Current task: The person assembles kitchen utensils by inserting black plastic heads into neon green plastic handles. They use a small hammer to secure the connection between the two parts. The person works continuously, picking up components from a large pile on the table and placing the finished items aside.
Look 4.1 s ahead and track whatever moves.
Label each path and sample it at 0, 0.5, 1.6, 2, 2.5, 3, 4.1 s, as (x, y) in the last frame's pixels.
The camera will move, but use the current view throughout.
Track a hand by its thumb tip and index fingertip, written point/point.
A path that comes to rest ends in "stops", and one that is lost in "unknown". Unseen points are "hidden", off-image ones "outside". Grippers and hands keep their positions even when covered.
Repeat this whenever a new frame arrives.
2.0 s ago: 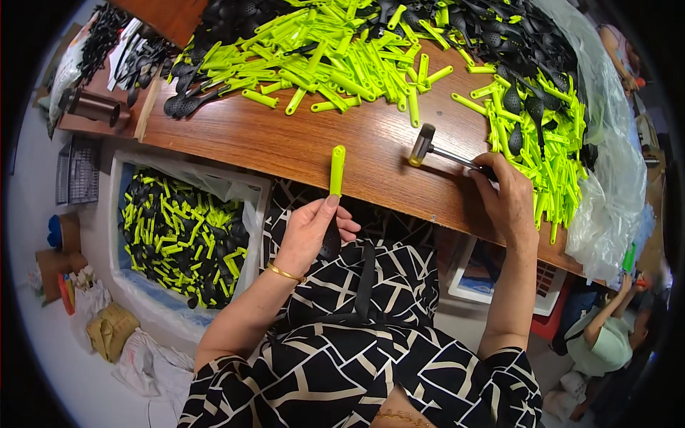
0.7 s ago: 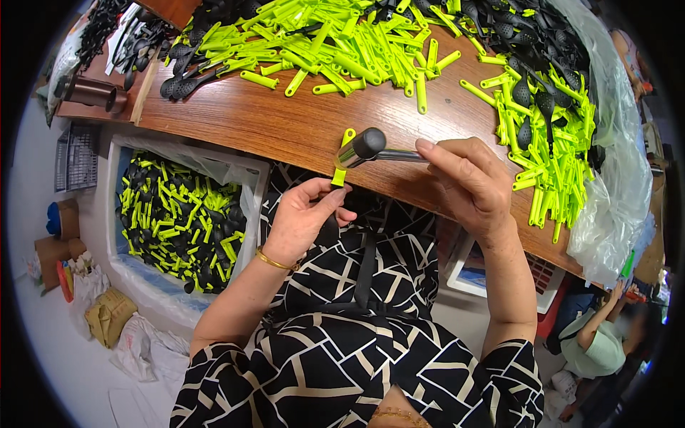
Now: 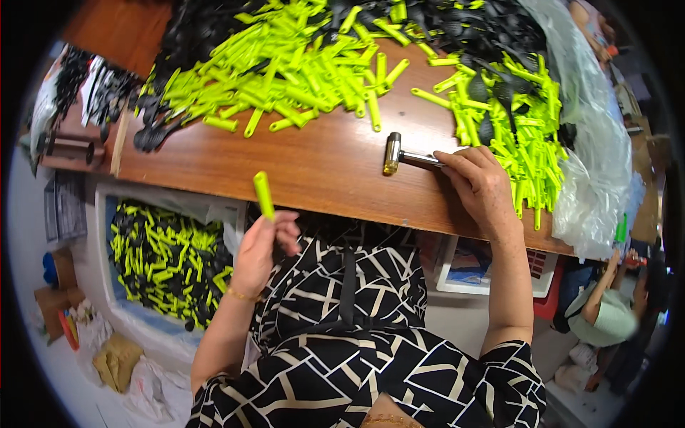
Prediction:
small hammer: (433, 162) (448, 167) stops
black slotted spoon head: hidden hidden (494, 67) (472, 72) (428, 74) (436, 72) (433, 71)
left hand: (272, 219)/(291, 216) (158, 254)/(140, 257) (452, 59)/(465, 54) (440, 58)/(449, 52) (393, 57)/(397, 51) (400, 52)/(395, 33) (391, 46)/(391, 39)
right hand: (451, 168)/(444, 154) (470, 99)/(468, 95) (519, 75)/(513, 73) (480, 87)/(480, 77) (459, 86)/(462, 75) (467, 88)/(465, 78) (430, 28)/(422, 15)

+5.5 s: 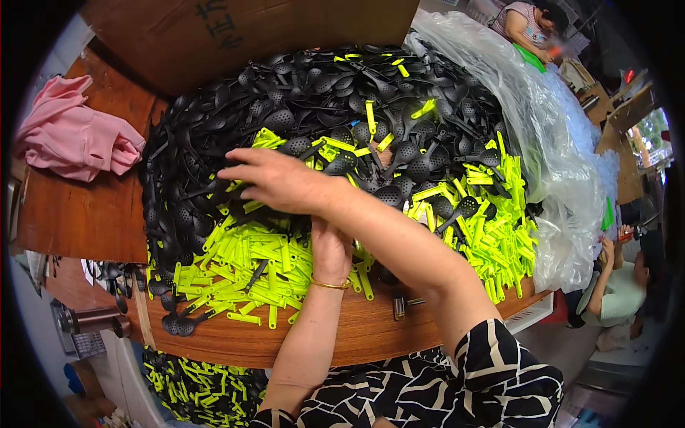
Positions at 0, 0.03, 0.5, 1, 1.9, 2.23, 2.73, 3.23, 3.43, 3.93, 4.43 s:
bunch of black spoon heads: (268, 195) (258, 195) (246, 201) stops
left hand: (335, 211)/(328, 192) (334, 209)/(325, 187) (338, 207)/(325, 185) (338, 204)/(333, 184) (326, 204)/(340, 193) (322, 202)/(333, 190) (321, 204)/(337, 188) (328, 204)/(339, 187) (327, 204)/(342, 188) (317, 200)/(340, 188) (316, 198)/(339, 184)
right hand: (246, 193)/(225, 169) (247, 190)/(227, 167) (442, 99)/(453, 87) (373, 136)/(379, 114) (389, 115)/(391, 101) (374, 111)/(369, 95) (452, 119)/(465, 113) (456, 118)/(453, 109) (441, 109)/(435, 102) (411, 89)/(401, 79) (362, 149)/(373, 124)

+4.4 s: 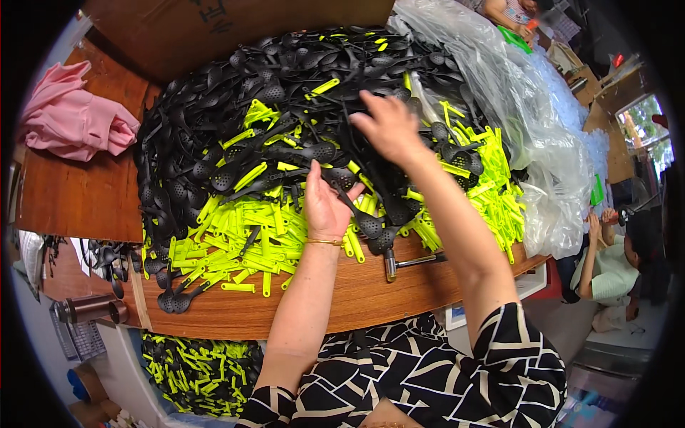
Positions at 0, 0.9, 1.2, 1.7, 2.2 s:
neon green plastic handle: (250, 177) (263, 143) (229, 141) (200, 143) hidden
left hand: (311, 162)/(333, 150) (216, 171)/(243, 129) (194, 159)/(222, 130) (189, 126)/(187, 114) (346, 294)/(352, 281)
right hand: (355, 118)/(366, 96) (414, 161)/(408, 140) (445, 152)/(442, 128) (442, 140)/(434, 124) (400, 249)/(390, 233)

